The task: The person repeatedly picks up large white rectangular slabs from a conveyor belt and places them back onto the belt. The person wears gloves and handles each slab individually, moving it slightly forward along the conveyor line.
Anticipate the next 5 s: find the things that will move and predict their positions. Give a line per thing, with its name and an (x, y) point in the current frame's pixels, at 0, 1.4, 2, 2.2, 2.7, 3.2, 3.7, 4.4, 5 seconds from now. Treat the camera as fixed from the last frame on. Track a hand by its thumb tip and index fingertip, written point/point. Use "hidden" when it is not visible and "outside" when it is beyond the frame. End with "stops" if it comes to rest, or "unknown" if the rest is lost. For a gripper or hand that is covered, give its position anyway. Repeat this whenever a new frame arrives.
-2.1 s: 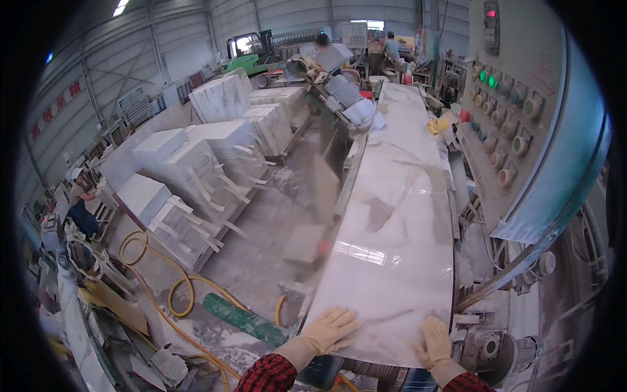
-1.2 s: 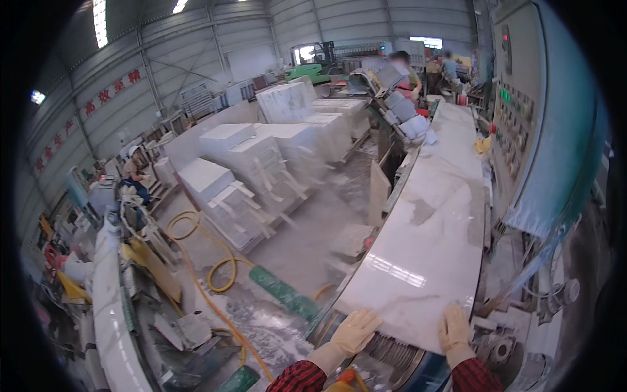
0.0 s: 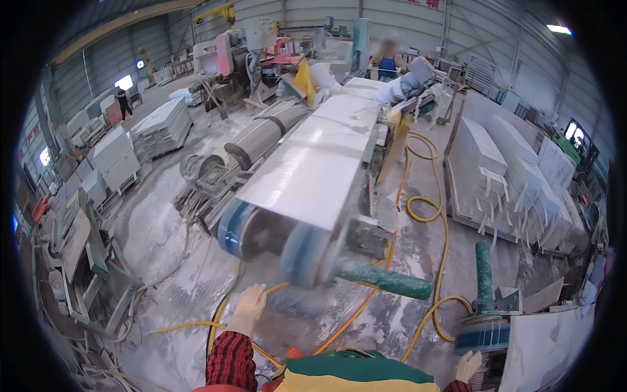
white marble slab: (299, 186) (305, 190) (305, 197) (305, 198) (304, 197) (303, 199) (302, 201) stops
left hand: (265, 293)/(265, 288) (252, 222)/(248, 201) (270, 206)/(275, 192) (270, 204)/(275, 190) (268, 205)/(273, 192) (267, 206)/(271, 194) (266, 207)/(270, 194) (264, 209)/(268, 198) (263, 211)/(266, 199)
right hand: (470, 354)/(478, 353) (318, 217)/(332, 202) (323, 219)/(337, 206) (326, 219)/(340, 206) (327, 217)/(339, 204) (326, 218)/(338, 206) (325, 219)/(337, 208) (323, 221)/(336, 210) (322, 224)/(335, 213)

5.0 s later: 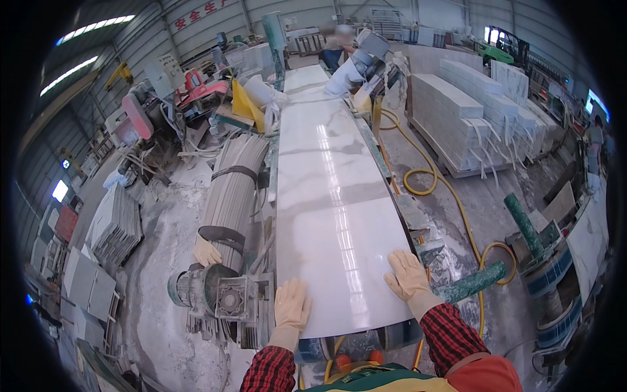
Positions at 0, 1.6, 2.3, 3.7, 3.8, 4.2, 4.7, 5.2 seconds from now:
white marble slab: (343, 265) (345, 273) (347, 277) (352, 286) (353, 286) (355, 285) (354, 291) (353, 297)
left hand: (309, 300)/(304, 284) (310, 307)/(305, 291) (312, 311)/(306, 294) (318, 295)/(315, 278) (320, 288)/(317, 271) (323, 271)/(316, 256) (314, 275)/(308, 260) (311, 279)/(306, 262)
right hand: (388, 277)/(392, 256) (390, 285)/(395, 263) (392, 288)/(398, 267) (425, 342)/(425, 334) (427, 342)/(426, 335) (431, 349)/(429, 350) (392, 352)/(397, 357) (391, 358)/(388, 360)

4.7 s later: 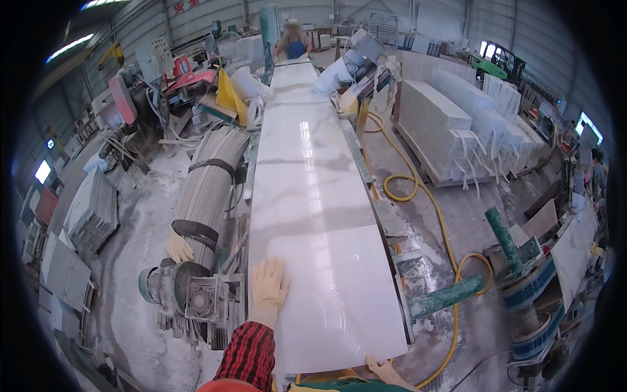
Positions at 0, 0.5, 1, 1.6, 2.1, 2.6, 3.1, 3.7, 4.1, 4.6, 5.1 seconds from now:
white marble slab: (328, 297) (327, 303) (335, 306) (331, 299) (402, 310) (511, 325) (508, 332) (522, 320) (529, 315) (537, 306) (534, 306)
left hand: (288, 279)/(283, 262) (285, 282)/(280, 265) (293, 273)/(290, 252) (298, 232)/(281, 228) (328, 255)/(305, 256) (458, 285)/(449, 291) (494, 290)/(483, 293) (510, 279)/(499, 284) (514, 281)/(507, 289) (512, 281)/(507, 287) (511, 293)/(501, 306)
right hand: (365, 359)/(370, 364) (364, 365)/(361, 367) (351, 369)/(353, 365) (346, 354)/(340, 352) (403, 364)/(396, 358) (529, 361)/(530, 355) (514, 367)/(523, 362) (527, 364)/(533, 353) (508, 377)/(503, 376) (519, 365)/(515, 366) (520, 350)/(506, 350)

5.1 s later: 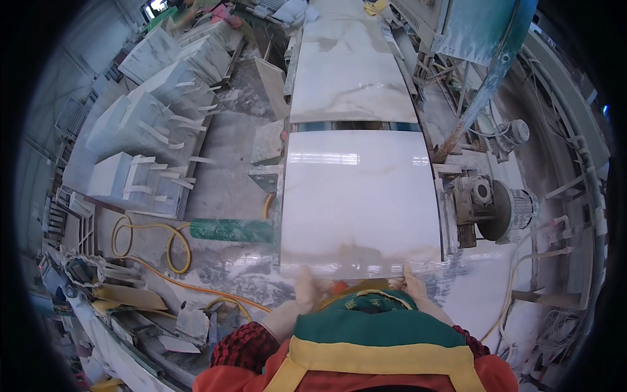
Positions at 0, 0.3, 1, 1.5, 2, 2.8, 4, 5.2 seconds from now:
white marble slab: (361, 201) (357, 193) (357, 184) (359, 183) (355, 173) (353, 167) (349, 133) (349, 133)
left hand: (304, 263)/(319, 269) (302, 253)/(317, 259) (302, 243)/(318, 252) (303, 242)/(323, 259) (315, 240)/(326, 256) (268, 353)/(278, 347) outside outside
right hand: (408, 259)/(392, 272) (406, 253)/(391, 265) (405, 242)/(390, 255) (403, 240)/(389, 254) (405, 235)/(396, 254) (308, 225)/(299, 214) (340, 300)/(333, 290) outside

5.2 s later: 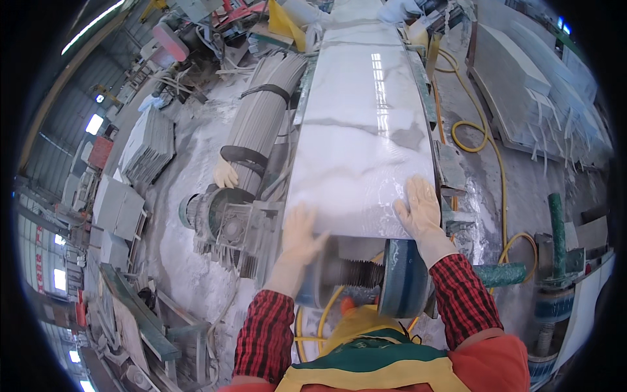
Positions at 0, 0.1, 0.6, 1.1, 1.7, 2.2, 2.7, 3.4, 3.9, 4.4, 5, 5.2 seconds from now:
white marble slab with grey veins: (361, 176) (359, 179) (364, 183) (363, 184) (360, 191) (361, 194) (362, 198) (365, 198) (357, 199) (358, 200) stops
left hand: (327, 234)/(311, 204) (327, 220)/(315, 191) (335, 207)/(328, 184) (335, 211)/(327, 187) (331, 216)/(326, 190) (333, 220)/(329, 194) (331, 223)/(328, 198) (327, 230)/(322, 200) (324, 232)/(321, 204) (325, 233)/(322, 205) stops
right hand: (398, 203)/(410, 180) (399, 205)/(411, 181) (409, 209)/(417, 186) (406, 211)/(418, 189) (401, 218)/(417, 193) (400, 220)/(416, 194) (401, 224)/(415, 199) (394, 228)/(409, 201) (394, 230)/(409, 205) (394, 231)/(409, 207) (394, 236)/(409, 210) (393, 236)/(408, 210)

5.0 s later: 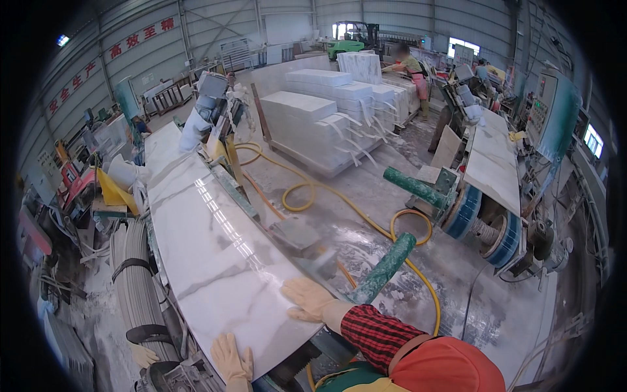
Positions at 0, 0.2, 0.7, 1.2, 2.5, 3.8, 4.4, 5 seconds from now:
white marble slab with grey veins: (249, 314) (248, 314) (250, 316) (251, 318) (260, 325) (264, 329) (266, 334) (268, 338)
right hand: (291, 313)/(284, 288) (291, 313)/(284, 289) (293, 314)/(287, 291) (295, 317)/(288, 292) (303, 321)/(297, 297) (309, 326)/(303, 300) (311, 329)/(305, 304) (314, 332)/(307, 308)

